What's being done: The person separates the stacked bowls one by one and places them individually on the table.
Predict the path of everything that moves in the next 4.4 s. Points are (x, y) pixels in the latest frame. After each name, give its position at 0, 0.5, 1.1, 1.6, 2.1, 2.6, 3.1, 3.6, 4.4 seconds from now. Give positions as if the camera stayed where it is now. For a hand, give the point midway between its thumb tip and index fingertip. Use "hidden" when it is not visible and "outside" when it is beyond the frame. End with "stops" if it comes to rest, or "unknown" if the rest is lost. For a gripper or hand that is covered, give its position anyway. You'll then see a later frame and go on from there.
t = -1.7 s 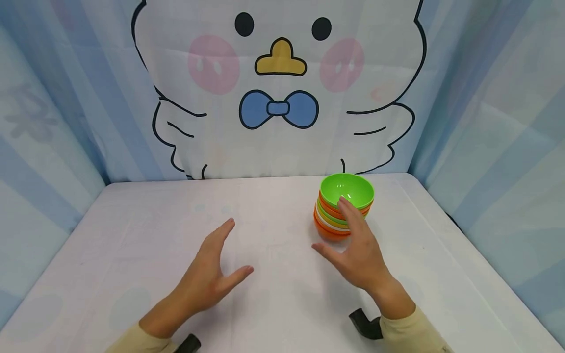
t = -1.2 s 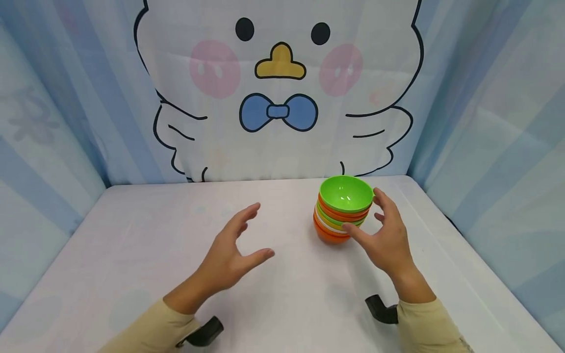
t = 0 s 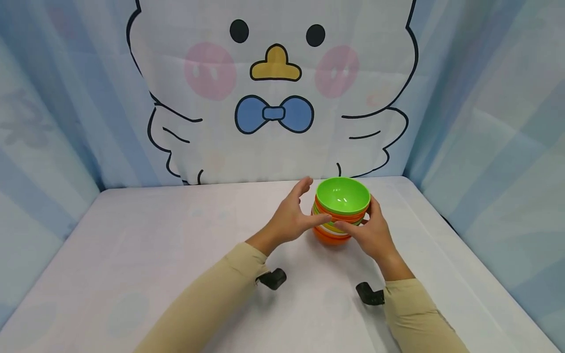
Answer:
green plastic bowl: (343, 196) (343, 196) (345, 196) (345, 196) (347, 189) (324, 178) (287, 171) (258, 174) (234, 181)
left hand: (322, 196) (334, 193) (339, 193) (339, 192) (340, 185) (318, 175) (283, 171) (255, 174) (230, 180)

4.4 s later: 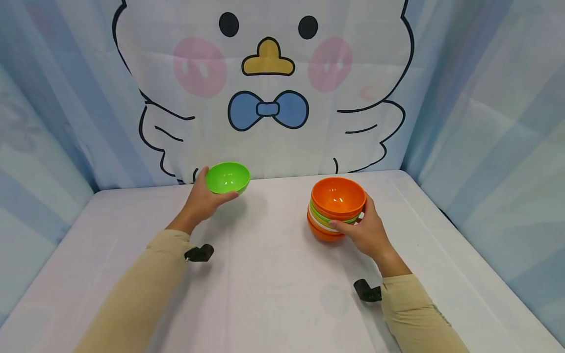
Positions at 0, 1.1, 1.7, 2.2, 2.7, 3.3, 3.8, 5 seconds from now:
green plastic bowl: (228, 179) (208, 187) (211, 189) (212, 182) stops
left hand: (224, 179) (205, 187) (206, 190) (201, 190) (202, 190) (213, 176) (269, 179) (332, 190)

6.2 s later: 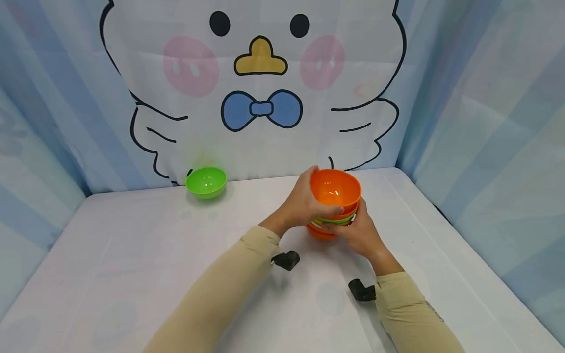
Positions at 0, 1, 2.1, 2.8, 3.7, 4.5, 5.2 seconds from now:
orange plastic bowl: (335, 190) (283, 162) (250, 184) (249, 189) (250, 180) stops
left hand: (331, 184) (281, 162) (250, 184) (248, 189) (241, 188) (247, 186) (291, 179)

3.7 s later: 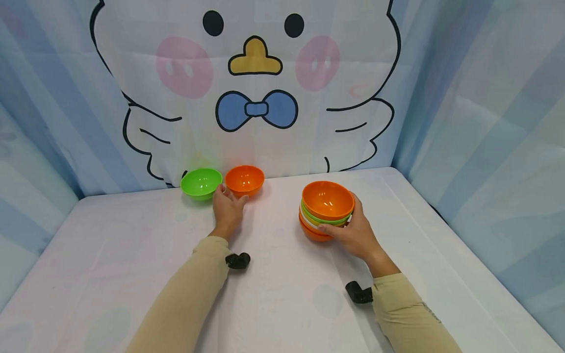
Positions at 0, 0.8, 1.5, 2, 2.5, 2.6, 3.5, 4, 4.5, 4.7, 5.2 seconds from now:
orange plastic bowl: (328, 200) (328, 200) (328, 200) (328, 200) (329, 200) (329, 200) (329, 196) (314, 183) (283, 179) (267, 181) (220, 190)
left hand: (237, 189) (242, 187) (287, 179) (316, 192) (324, 196) (325, 196) (326, 192) (309, 179) (279, 176) (263, 178) (219, 189)

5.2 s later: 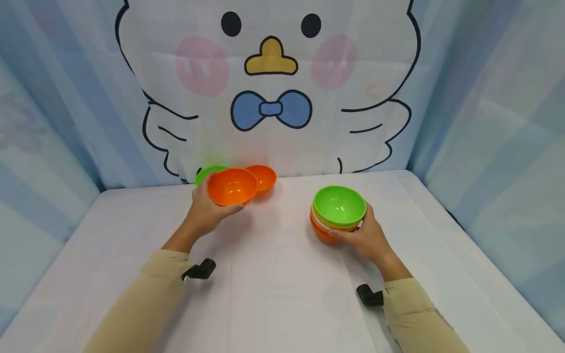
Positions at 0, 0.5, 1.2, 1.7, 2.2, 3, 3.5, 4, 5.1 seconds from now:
orange plastic bowl: (233, 188) (213, 205) (207, 213) stops
left hand: (232, 187) (213, 203) (205, 211) (204, 211) (204, 211) (235, 193) (289, 196) (322, 200) (336, 204)

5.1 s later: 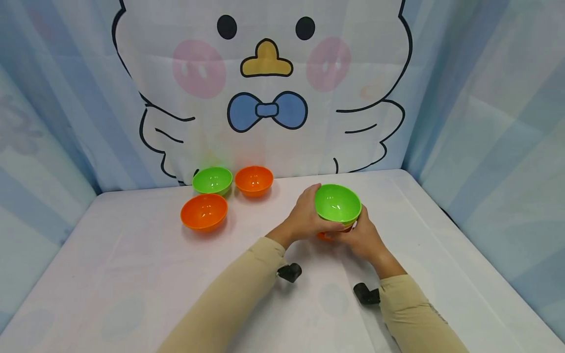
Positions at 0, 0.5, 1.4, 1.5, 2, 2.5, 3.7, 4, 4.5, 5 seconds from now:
green plastic bowl: (337, 204) (335, 198) (289, 180) (284, 182) (268, 188) (259, 196) (262, 207) stops
left hand: (333, 203) (330, 196) (285, 181) (280, 182) (265, 188) (257, 195) (260, 207) (258, 206) stops

